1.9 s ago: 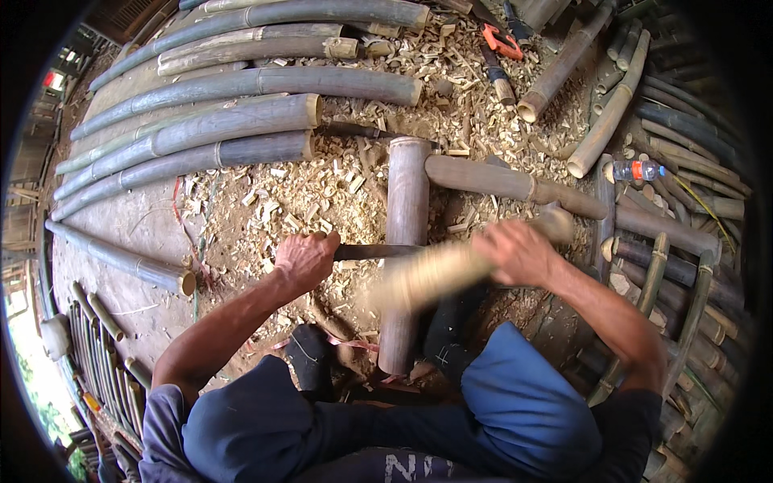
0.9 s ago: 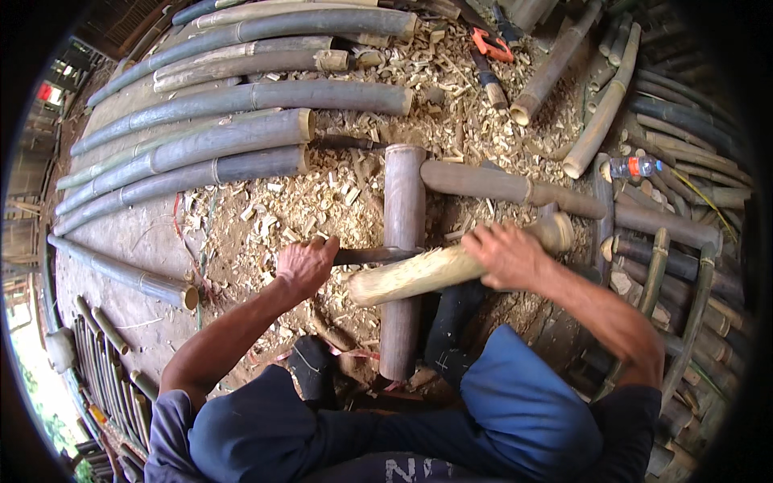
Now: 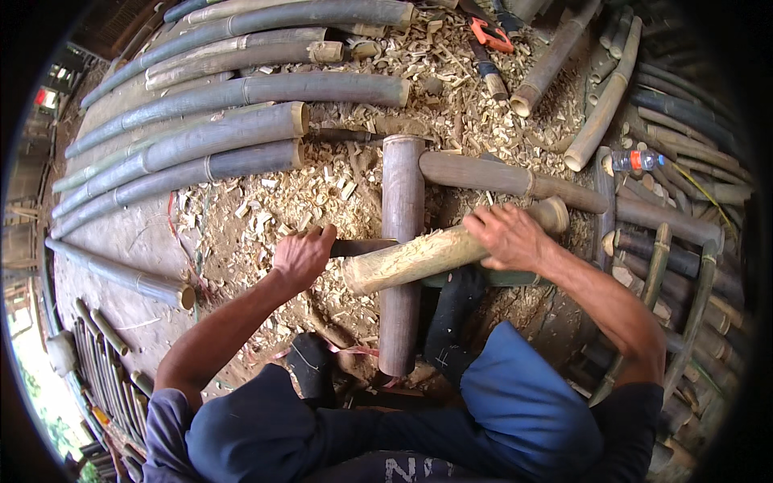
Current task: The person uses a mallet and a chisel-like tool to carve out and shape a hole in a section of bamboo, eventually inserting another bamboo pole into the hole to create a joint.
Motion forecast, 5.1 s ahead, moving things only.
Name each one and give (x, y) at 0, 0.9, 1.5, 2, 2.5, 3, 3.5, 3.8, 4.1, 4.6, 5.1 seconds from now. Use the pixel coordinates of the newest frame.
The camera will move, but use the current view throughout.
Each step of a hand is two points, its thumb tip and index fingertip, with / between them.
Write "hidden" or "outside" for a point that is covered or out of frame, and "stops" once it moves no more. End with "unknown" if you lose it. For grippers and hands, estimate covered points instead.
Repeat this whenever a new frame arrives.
pale bamboo mallet: (453, 248) (536, 212) (509, 189) (513, 140) (534, 125) (568, 127) (517, 158) (525, 194) (500, 201) (445, 295) (439, 274)
dark chisel-like knife: (355, 248) (369, 190) (372, 197) (368, 194) (367, 197) (368, 199) (368, 200) (367, 209) (360, 262) (360, 254) (357, 249)
left hand: (320, 245)/(323, 237) (347, 205)/(333, 200) (356, 204)/(335, 198) (349, 205)/(326, 198) (355, 208)/(325, 203) (355, 207)/(322, 209) (346, 210)/(330, 210) (340, 212)/(330, 203) (336, 268)/(328, 252) (322, 253)/(320, 251) (315, 252)/(319, 247)
right hand: (484, 260)/(471, 235) (534, 235)/(525, 219) (501, 247)/(519, 180) (489, 191)/(509, 128) (499, 185)/(516, 132) (514, 184)/(534, 132) (508, 213)/(507, 162) (517, 238)/(520, 193) (493, 245)/(500, 200) (482, 281)/(463, 244) (474, 279)/(456, 252)

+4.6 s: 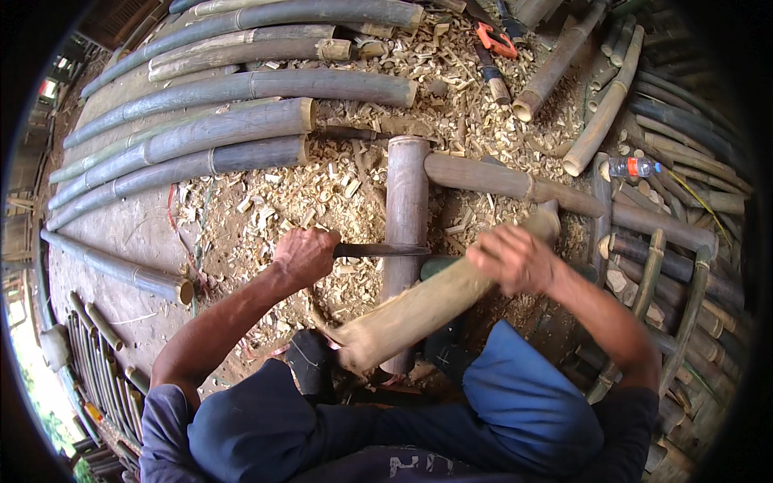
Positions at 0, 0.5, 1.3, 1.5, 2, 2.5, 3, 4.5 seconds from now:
pale bamboo mallet: (449, 292) (443, 272) (459, 312) (464, 273) (521, 200) (494, 203) (500, 171) (443, 247)
dark chisel-like knife: (365, 250) (361, 245) (367, 239) (363, 239) (372, 195) (366, 197) (363, 194) (351, 240)
left hand: (326, 247)/(325, 246) (320, 247)/(324, 242) (328, 240)/(329, 234) (341, 235)/(343, 234) (354, 204)/(335, 198) (348, 204)/(325, 201) (345, 203)/(314, 202) (313, 236)/(315, 238)
right hand: (485, 280)/(469, 243) (477, 278)/(460, 251) (472, 285)/(456, 261) (496, 279)/(483, 238) (507, 248)/(520, 204) (481, 253)/(506, 193) (478, 217)/(494, 163) (474, 263)/(445, 226)

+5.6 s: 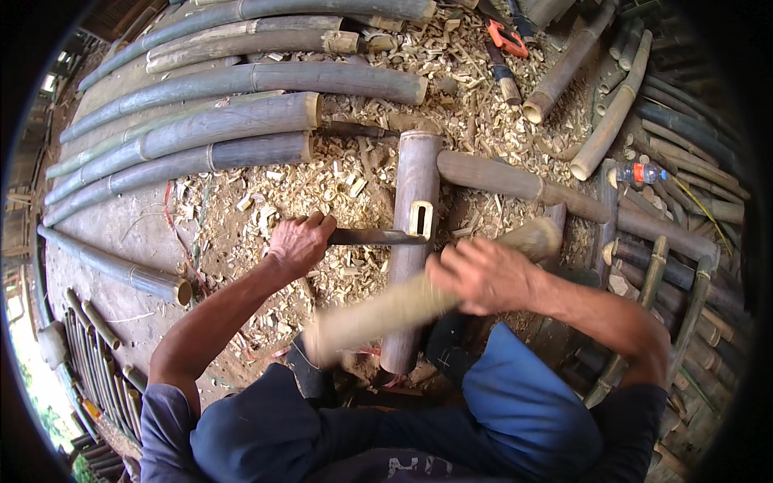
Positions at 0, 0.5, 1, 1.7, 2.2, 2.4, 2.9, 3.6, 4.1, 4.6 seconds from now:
pale bamboo mallet: (423, 297) (418, 331) (431, 309) (460, 251) (452, 324) (463, 243) (534, 197) (495, 201) (460, 195) (440, 211)
dark chisel-like knife: (360, 237) (354, 195) (377, 241) (376, 237) (380, 236) (364, 233) (376, 153) (379, 188) (379, 189) (376, 194)
left hand: (323, 233)/(323, 228) (336, 235)/(332, 237) (349, 242)/(338, 239) (338, 236)/(336, 235) (339, 231)/(338, 228) (343, 232)/(341, 224) (362, 176)/(351, 186) (356, 196)/(331, 193) (361, 196)/(332, 191) (360, 199)/(328, 199)
right hand: (461, 280)/(440, 254) (457, 335)/(431, 297) (467, 326)/(446, 281) (482, 267)/(466, 233) (475, 283)/(458, 263) (493, 254)/(480, 215) (520, 241)/(537, 193) (482, 255)/(503, 195) (459, 225)/(478, 173) (448, 228)/(462, 181)

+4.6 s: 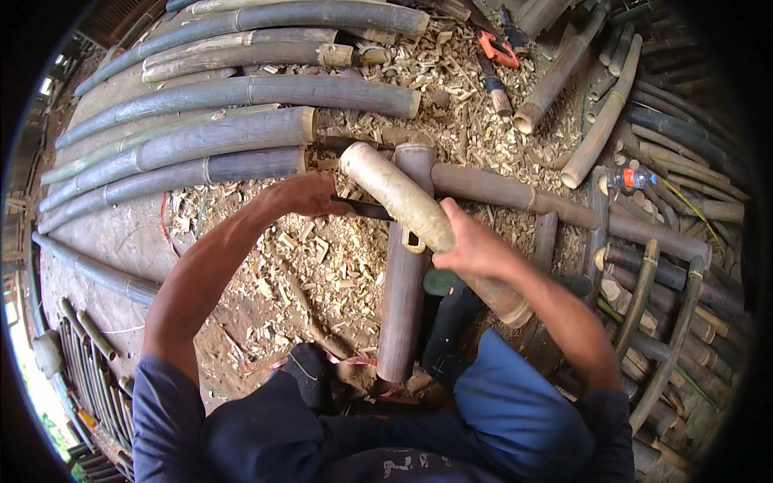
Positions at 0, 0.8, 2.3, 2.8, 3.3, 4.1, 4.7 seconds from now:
pale bamboo mallet: (429, 225) (505, 220) (503, 269) (516, 243) (479, 243) (429, 275) (431, 251)
dark chisel-like knife: (366, 209) (385, 208) (385, 208) (370, 236) (353, 256) (352, 248) (352, 238)
left hand: (350, 214)/(319, 214) (371, 215)/(341, 215) (373, 216)/(337, 221) (341, 241)/(334, 227) (318, 260)/(311, 253) (311, 247)/(310, 241) (316, 240)/(316, 235)
right hand: (437, 240)/(449, 194) (496, 262)/(517, 211) (503, 311)/(521, 268) (504, 290)/(517, 250) (476, 288)/(492, 242) (459, 281)/(437, 252) (458, 261)/(443, 234)

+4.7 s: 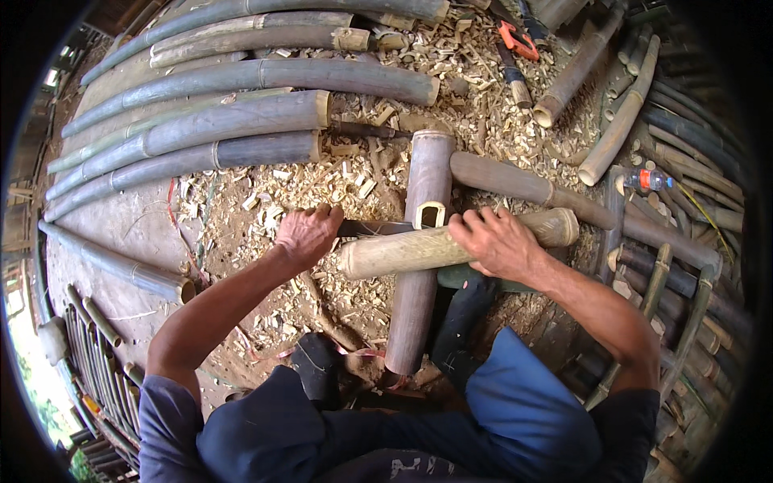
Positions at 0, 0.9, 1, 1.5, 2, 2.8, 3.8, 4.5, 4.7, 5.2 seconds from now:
pale bamboo mallet: (447, 245) (442, 316) (450, 319) (457, 317) (453, 312) (469, 249) (530, 192) (525, 224) (517, 222) (473, 227)
dark chisel-like knife: (366, 227) (384, 244) (384, 243) (381, 245) (380, 246) (379, 236) (372, 217) (383, 196) stops
left hand: (328, 228)/(329, 223) (352, 244)/(341, 242) (348, 241)/(340, 242) (341, 239)/(338, 241) (341, 242)/(339, 243) (344, 236)/(340, 236) (372, 233)/(365, 227) (358, 201)/(336, 197) stops
right hand: (474, 257)/(460, 228) (477, 331)/(457, 290) (486, 325)/(465, 288) (493, 321)/(472, 286) (492, 318)/(468, 281) (494, 259)/(475, 225) (519, 228)/(537, 183) (518, 268)/(532, 222) (506, 273)/(531, 215) (464, 261)/(485, 204)

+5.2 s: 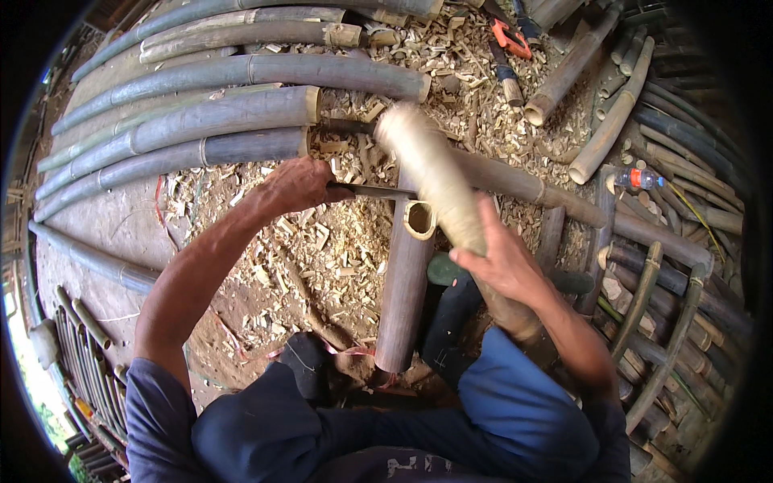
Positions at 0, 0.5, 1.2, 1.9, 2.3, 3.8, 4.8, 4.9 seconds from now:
pale bamboo mallet: (465, 223) (459, 221) (495, 195) (453, 245) (445, 246) (502, 191) (451, 221) (449, 225)
dark chisel-like knife: (368, 191) (373, 194) (371, 220) (354, 233) (354, 228) (372, 191) (370, 194) (366, 197)
left hand: (345, 197)/(326, 191) (353, 200)/(319, 198) (339, 222)/(329, 205) (315, 227)/(311, 231) (317, 224)/(315, 225) (351, 199)/(338, 193) (344, 198)/(331, 193) (341, 197)/(323, 193)
right hand: (455, 257)/(477, 200) (459, 249)/(482, 188) (487, 238)/(491, 178) (480, 264)/(458, 227) (473, 261)/(452, 224) (489, 221)/(504, 180) (447, 257)/(463, 209) (454, 258)/(466, 204)

